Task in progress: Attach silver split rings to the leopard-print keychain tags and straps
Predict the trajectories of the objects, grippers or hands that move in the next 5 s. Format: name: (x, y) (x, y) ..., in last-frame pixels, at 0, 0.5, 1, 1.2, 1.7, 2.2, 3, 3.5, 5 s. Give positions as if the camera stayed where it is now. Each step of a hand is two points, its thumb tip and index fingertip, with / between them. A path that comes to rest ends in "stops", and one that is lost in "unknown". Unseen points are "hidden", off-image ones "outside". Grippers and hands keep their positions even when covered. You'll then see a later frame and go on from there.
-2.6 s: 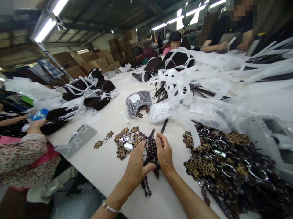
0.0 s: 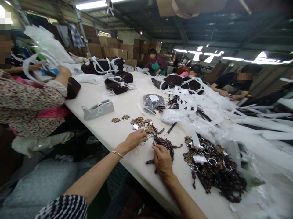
silver split ring: hidden (143, 142) (147, 151) (150, 157) (154, 161) (151, 163) (138, 165) (131, 160) (127, 158)
left hand: (143, 139)/(145, 139) (143, 143)/(144, 144) (147, 146)/(149, 151) (151, 154)/(151, 158) (153, 163)/(154, 163) (150, 163)/(151, 164) (138, 167)/(136, 169) (131, 159)/(129, 162) (126, 158)/(124, 162)
right hand: (156, 151)/(152, 147) (156, 151)/(153, 147) (153, 150)/(151, 149) (154, 155)/(151, 157) (158, 160)/(155, 162) (155, 161)/(152, 164) (153, 146)/(152, 149) (153, 141)/(152, 145) (148, 140)/(146, 137)

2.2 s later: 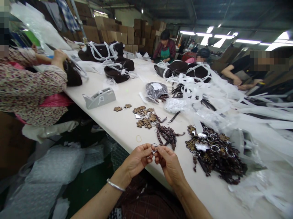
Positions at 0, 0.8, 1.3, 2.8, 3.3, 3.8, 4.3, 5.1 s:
silver split ring: (154, 148) (141, 150) (134, 145) (130, 144) (139, 147) (157, 155) stops
leopard-print flower tag: hidden hidden hidden (149, 121) (157, 140) (169, 159) stops
left hand: (154, 149)/(154, 149) (141, 152)/(139, 154) (135, 144)/(133, 148) (129, 144)/(127, 147) (139, 149)/(137, 151) (156, 159)/(156, 161) (156, 159)/(156, 161) (155, 160)/(154, 162)
right hand: (158, 147)/(155, 150) (156, 133)/(155, 136) (156, 129)/(154, 133) (150, 129)/(149, 125) (152, 145)/(152, 142) (163, 160)/(162, 160) (161, 159)/(159, 161) (164, 158)/(162, 159)

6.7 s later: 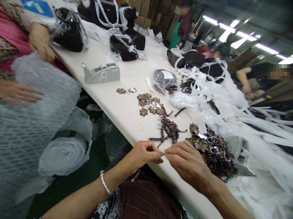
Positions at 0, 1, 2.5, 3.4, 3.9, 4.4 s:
silver split ring: (163, 155) (152, 149) (154, 145) (157, 149) (176, 156) hidden
brown beaded strap: (157, 139) (160, 139) (167, 149) (163, 153) (174, 172) hidden
left hand: (164, 157)/(161, 156) (151, 151)/(149, 154) (153, 147)/(151, 148) (156, 151)/(155, 153) (163, 153)/(164, 151) (140, 120)/(142, 121)
right hand: (170, 158)/(167, 162) (166, 128)/(166, 131) (162, 147)/(159, 150) (162, 152)/(156, 149) (174, 161)/(172, 165) (220, 149)/(220, 144)

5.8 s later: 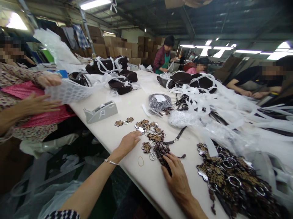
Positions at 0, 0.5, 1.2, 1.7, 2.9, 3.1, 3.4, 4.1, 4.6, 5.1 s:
bunch of brown beaded straps: (163, 153) (164, 152) (165, 154) (167, 158) stops
silver split ring: (152, 157) (152, 157) (157, 159) (165, 191) (149, 202) (140, 195) (127, 187) (115, 187) (114, 195) (109, 198)
leopard-print flower tag: (146, 147) (146, 147) (146, 147) (146, 147) (146, 147) (146, 147) (146, 147) (140, 154) (141, 154) (148, 159)
left hand: (139, 138)/(142, 134) (151, 155)/(151, 156) (151, 155)/(153, 158) (157, 169)/(157, 172) (154, 187)/(151, 189) (148, 192)/(147, 194) (139, 185)/(137, 188) (132, 179)/(131, 184) (132, 182)/(131, 187) (130, 181)/(129, 186)
right hand: (164, 166)/(163, 156) (169, 165)/(167, 156) (172, 166)/(169, 158) (166, 171)/(161, 169) (154, 187)/(156, 191) (149, 187)/(149, 191) (141, 184)/(141, 188) (145, 159)/(142, 152) (146, 161)/(138, 149) (147, 162)/(146, 162)

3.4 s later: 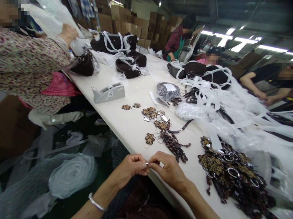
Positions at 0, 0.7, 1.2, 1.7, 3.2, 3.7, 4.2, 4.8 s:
silver split ring: (147, 164) (142, 160) (143, 161) (141, 161) (164, 173) (151, 169) (147, 167) (150, 169)
leopard-print flower tag: (150, 139) (148, 138) (149, 138) (157, 142) (177, 186) (152, 162) (149, 167) (151, 172)
left hand: (148, 164)/(146, 166) (142, 158)/(141, 162) (143, 160)/(140, 164) (141, 159)/(139, 164) (161, 177)/(165, 183) (148, 173)/(149, 178) (145, 169)/(145, 175) (149, 170)/(148, 176)
right hand: (150, 163)/(149, 166) (151, 144)/(148, 137) (152, 146)/(145, 133) (154, 146)/(153, 146) (167, 170)/(171, 174) (154, 154)/(151, 152) (147, 145)/(145, 145) (170, 137)/(169, 136)

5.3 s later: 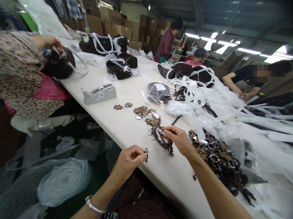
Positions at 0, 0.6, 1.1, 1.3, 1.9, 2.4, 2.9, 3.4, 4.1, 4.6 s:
silver split ring: (146, 153) (152, 150) (154, 155) (161, 159) hidden hidden hidden hidden hidden hidden
leopard-print flower tag: (147, 156) (152, 155) (155, 159) (159, 166) hidden hidden hidden hidden hidden hidden
brown beaded strap: (161, 135) (152, 145) (154, 147) (176, 174) hidden hidden hidden hidden hidden hidden
silver split ring: hidden hidden hidden (152, 137) (152, 137) (153, 141) (154, 146) (155, 151) (159, 154) (157, 159)
left hand: (145, 155)/(145, 159) (149, 153)/(151, 156) (152, 159)/(154, 163) (156, 161)/(158, 159) (140, 140)/(143, 140) (153, 139)/(155, 137) unknown
right hand: (164, 131)/(162, 131) (157, 151)/(155, 153) (159, 155)/(153, 151) (168, 159)/(166, 159) (181, 148)/(180, 148) (159, 153)/(158, 150) (160, 152)/(159, 149) (162, 150)/(158, 152) (163, 152)/(160, 156) (158, 156)/(156, 156)

